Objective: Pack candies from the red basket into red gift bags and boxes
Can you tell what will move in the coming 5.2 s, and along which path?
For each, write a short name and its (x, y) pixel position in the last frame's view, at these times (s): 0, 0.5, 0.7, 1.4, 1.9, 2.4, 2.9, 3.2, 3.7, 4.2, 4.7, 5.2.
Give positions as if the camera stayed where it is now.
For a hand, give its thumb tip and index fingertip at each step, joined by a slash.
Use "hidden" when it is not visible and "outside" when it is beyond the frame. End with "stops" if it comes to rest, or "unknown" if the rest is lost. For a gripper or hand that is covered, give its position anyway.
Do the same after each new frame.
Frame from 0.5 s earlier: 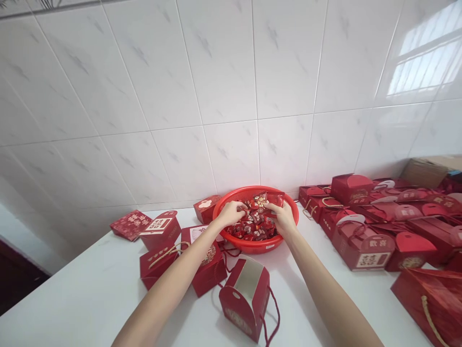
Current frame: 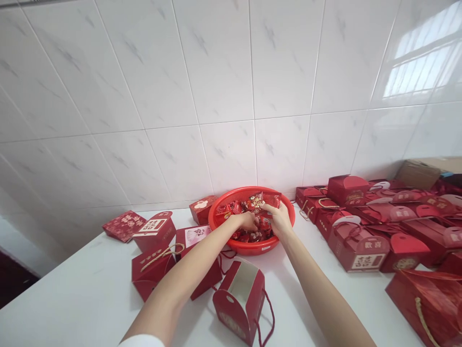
bunch of red snack packets: (265, 201) (266, 202) (266, 203) (263, 198) (259, 205) (248, 224) (240, 254) (234, 241) (239, 271) (244, 300) hidden hidden
small red wrapped candy: hidden hidden (247, 211) (240, 275) hidden hidden hidden hidden hidden hidden hidden hidden
left hand: (255, 232)/(257, 232) (252, 225)/(254, 223) (249, 219)/(249, 217) (236, 274)/(240, 271) (245, 289)/(247, 287) (237, 292)/(230, 276) (223, 260)/(226, 263) (221, 258)/(223, 262) (224, 257)/(230, 265) (233, 306)/(235, 270) (242, 315)/(230, 300) (233, 297)/(237, 279)
right hand: (260, 204)/(266, 200) (261, 204)/(266, 200) (261, 204)/(266, 200) (258, 203)/(262, 199) (253, 214)/(254, 202) (245, 235)/(240, 220) (240, 262)/(230, 251) (234, 248)/(236, 244) (242, 280)/(239, 292) (263, 304)/(241, 259) (255, 282)/(249, 257) (256, 300)/(252, 291)

